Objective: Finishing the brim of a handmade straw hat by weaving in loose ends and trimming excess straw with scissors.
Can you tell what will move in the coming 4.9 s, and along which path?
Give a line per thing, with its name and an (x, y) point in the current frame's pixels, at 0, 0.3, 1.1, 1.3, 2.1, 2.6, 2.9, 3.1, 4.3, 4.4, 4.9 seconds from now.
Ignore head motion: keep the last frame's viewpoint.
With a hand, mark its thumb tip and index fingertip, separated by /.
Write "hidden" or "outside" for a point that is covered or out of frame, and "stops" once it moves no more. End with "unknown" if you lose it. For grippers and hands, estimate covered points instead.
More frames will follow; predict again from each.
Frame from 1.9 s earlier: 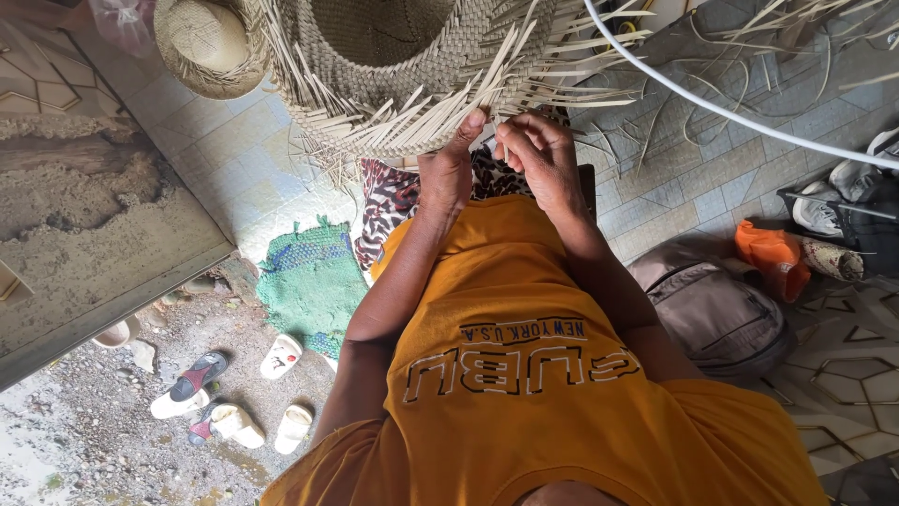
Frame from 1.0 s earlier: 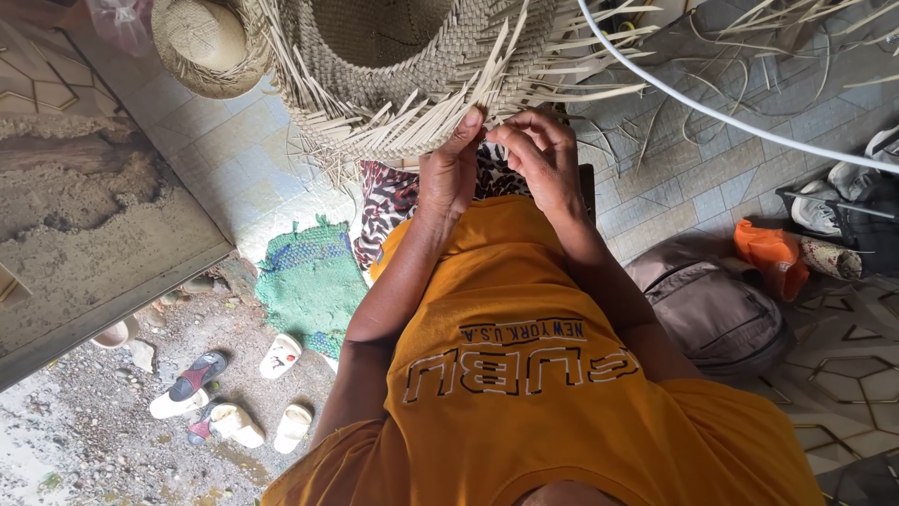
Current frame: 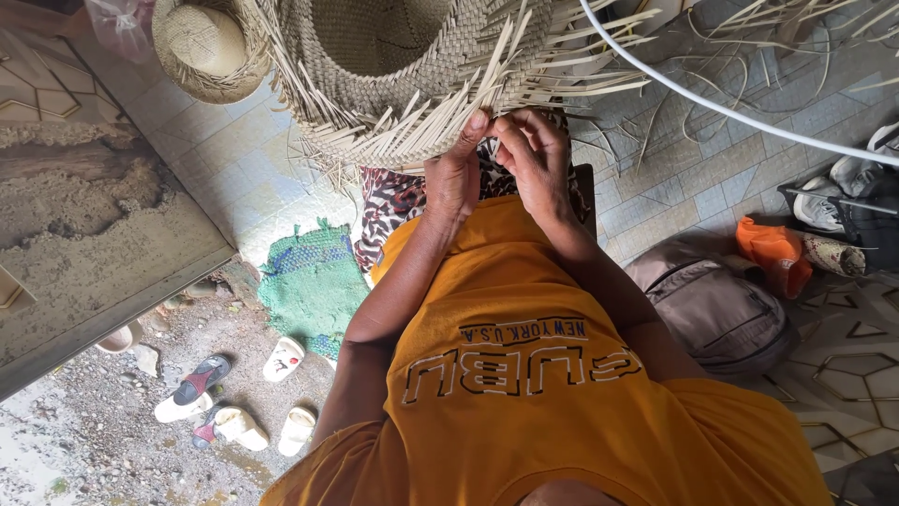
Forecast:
left hand: (483, 114)/(485, 113) (487, 109)/(486, 108) (479, 130)/(471, 109) (479, 140)/(476, 124) (484, 145)/(463, 112) (481, 128)/(472, 119) (484, 130)/(468, 115) (482, 132)/(466, 116) (489, 131)/(479, 123) (489, 130)/(481, 124) (487, 113)/(486, 114)
right hand: (502, 123)/(499, 133) (507, 115)/(499, 126) (515, 79)/(519, 87) (540, 31)/(541, 40) (497, 114)/(511, 114) (500, 138)/(497, 141) (498, 135)/(496, 147) (500, 132)/(498, 146) (502, 123)/(495, 138) stops

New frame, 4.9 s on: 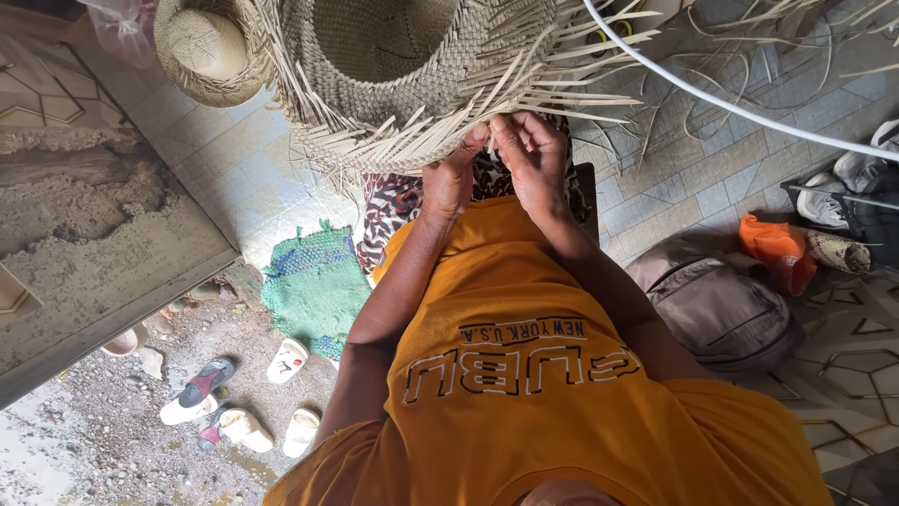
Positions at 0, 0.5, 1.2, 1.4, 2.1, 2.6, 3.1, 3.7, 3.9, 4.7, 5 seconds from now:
left hand: (485, 114)/(484, 116) (486, 116)/(474, 109) (484, 141)/(475, 125) (478, 144)/(465, 121) (471, 141)/(443, 110) (462, 141)/(454, 131) (475, 114)/(466, 110) (476, 100)/(473, 140) (472, 134)/(458, 111) (481, 129)/(469, 114) (479, 136)/(476, 123)
right hand: (498, 121)/(493, 134) (507, 123)/(506, 123) (539, 52)/(534, 46) (537, 54)/(536, 51) (509, 69)/(512, 66) (521, 80)/(531, 80) (491, 159)/(493, 155) (492, 135)/(494, 142) (492, 138)/(494, 142) (516, 122)/(512, 117) (508, 111)/(506, 118)

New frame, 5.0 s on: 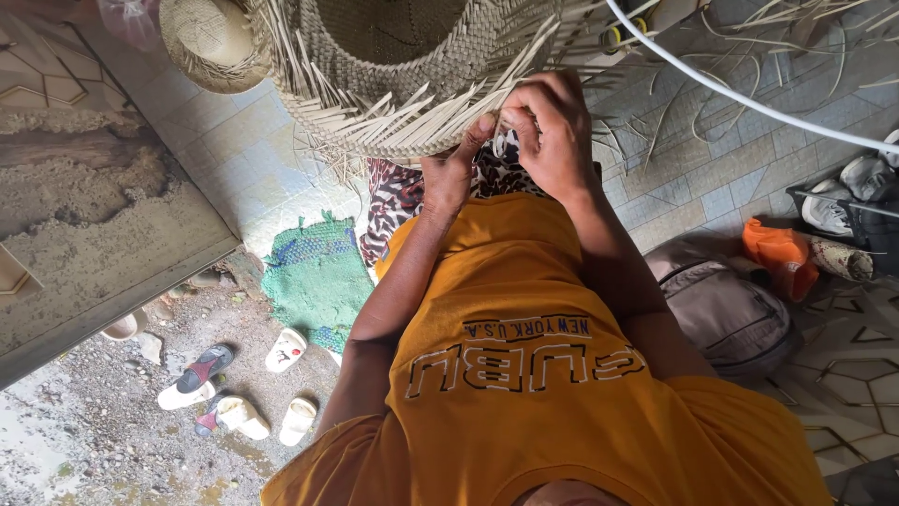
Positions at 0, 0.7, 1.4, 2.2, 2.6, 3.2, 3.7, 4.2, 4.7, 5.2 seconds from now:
left hand: (487, 127)/(485, 115) (488, 138)/(472, 110) (497, 128)/(474, 110) (502, 113)/(487, 118) (492, 123)/(479, 108) (497, 117)/(495, 113) (490, 128)/(492, 113) (505, 110)/(502, 123) (493, 132)/(492, 112) (483, 131)/(490, 119)
right hand: (518, 103)/(516, 109) (505, 112)/(517, 110) (505, 147)/(504, 144) (510, 116)/(510, 113) (505, 134)/(506, 136) (504, 127)/(506, 144) (509, 117)/(509, 135) stops

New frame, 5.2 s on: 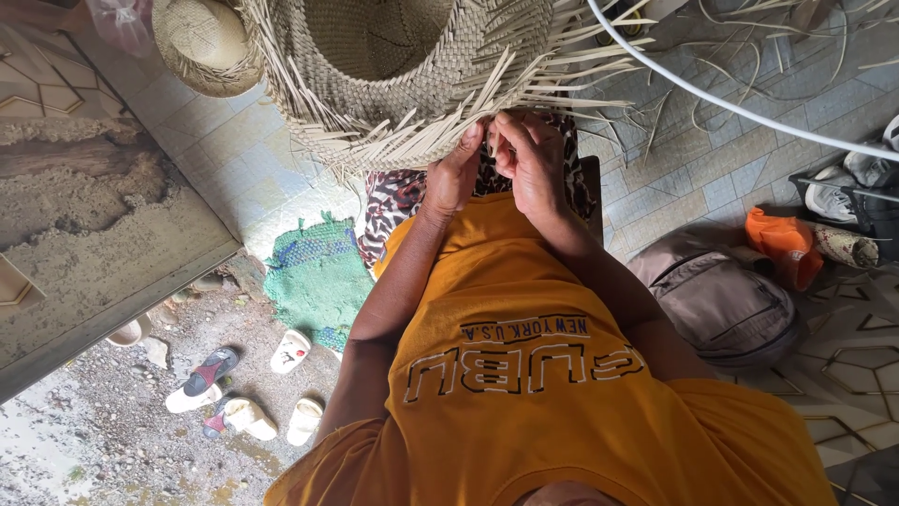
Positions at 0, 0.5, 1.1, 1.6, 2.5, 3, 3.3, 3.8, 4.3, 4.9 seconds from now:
large woven straw hat with frayed brim: (393, 60) (396, 62) (399, 59) (394, 53) (382, 42) (393, 42) (399, 42) (402, 37) (385, 36) (383, 52)
left hand: (474, 132)/(481, 119) (479, 134)/(483, 127) (490, 112)/(491, 114) (482, 107)/(488, 120) (491, 119)/(472, 101) (488, 126)/(481, 112) (495, 128)/(488, 116) (498, 123)/(486, 101) (484, 111)/(467, 90) (482, 115)/(472, 86)
right hand: (502, 114)/(497, 130) (506, 117)/(501, 132) (504, 114)/(498, 130) (509, 146)/(503, 146) (533, 104)/(516, 99) (508, 103)/(509, 100) (503, 118)/(510, 113) (503, 104)/(515, 100) (476, 151)/(479, 148) (506, 110)/(504, 119)

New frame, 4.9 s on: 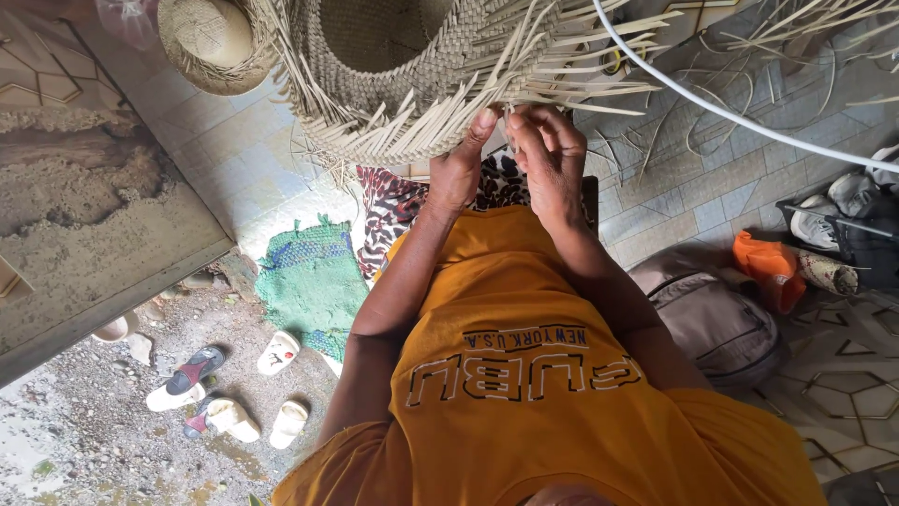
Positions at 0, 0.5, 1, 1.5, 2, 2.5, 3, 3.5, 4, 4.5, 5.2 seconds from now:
large woven straw hat with frayed brim: (399, 55) (402, 63) (402, 64) (407, 61) (401, 50) (400, 53) (393, 55) (393, 58) (389, 62) (381, 62) (364, 61)
left hand: (491, 121)/(483, 93) (505, 116)/(498, 108) (514, 134)/(504, 109) (499, 129)/(504, 115) (489, 118)/(481, 97) (482, 128)/(478, 117) (470, 146)/(466, 132) (473, 149)/(444, 115) (449, 162)/(448, 170) (395, 173)/(378, 188) (345, 164)/(334, 159)
right hand: (516, 117)/(514, 125) (517, 114)/(517, 128) (519, 110)/(517, 121) (519, 101)/(514, 115) (525, 104)/(521, 105) (502, 100)/(511, 107) (523, 60)/(524, 57) (524, 67)/(520, 61) (563, 113)/(570, 136) (611, 503)/(590, 496) (623, 495)/(604, 490)

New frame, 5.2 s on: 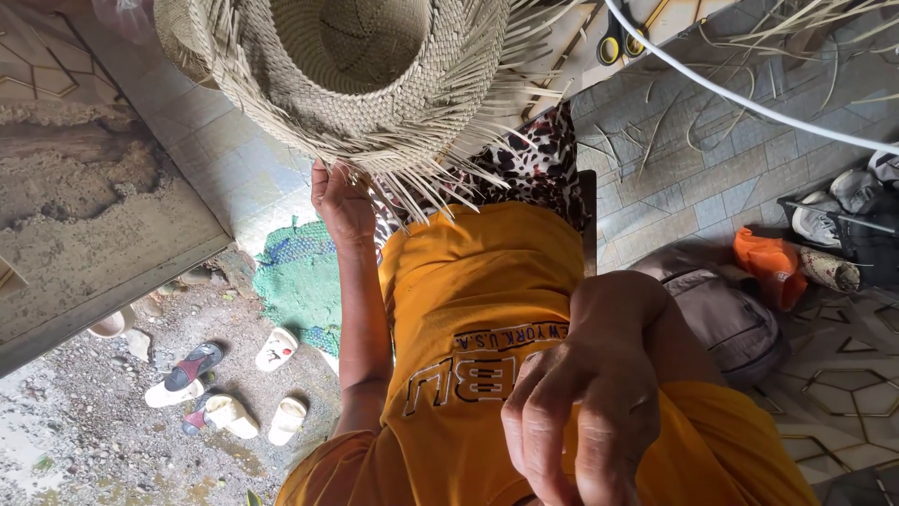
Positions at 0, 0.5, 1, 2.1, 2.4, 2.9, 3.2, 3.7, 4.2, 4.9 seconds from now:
black and yellow scissors: (620, 24) (620, 24) (617, 33) (596, 95) (561, 100) (549, 126) (538, 135) (492, 135) (480, 129) (479, 128)
small bunch of straw strips: hidden hidden hidden hidden hidden (461, 137) (456, 123) stops
left hand: (340, 166)/(328, 161) (312, 146)/(297, 133) (261, 145)/(221, 137) (446, 169)/(459, 156) (450, 150)/(457, 144) (491, 151)/(481, 152) (463, 128)/(463, 113) (458, 114)/(458, 110) (456, 117)/(463, 109) (459, 121)/(465, 113)
right hand: (615, 499)/(596, 495) (600, 205)/(643, 219) (611, 52)/(625, 30) (583, 125)/(589, 92) (556, 150)/(556, 113) (544, 180)/(544, 134) (525, 191)/(531, 145) (489, 179)/(499, 134) (475, 177)/(484, 137) (473, 178)/(482, 134)

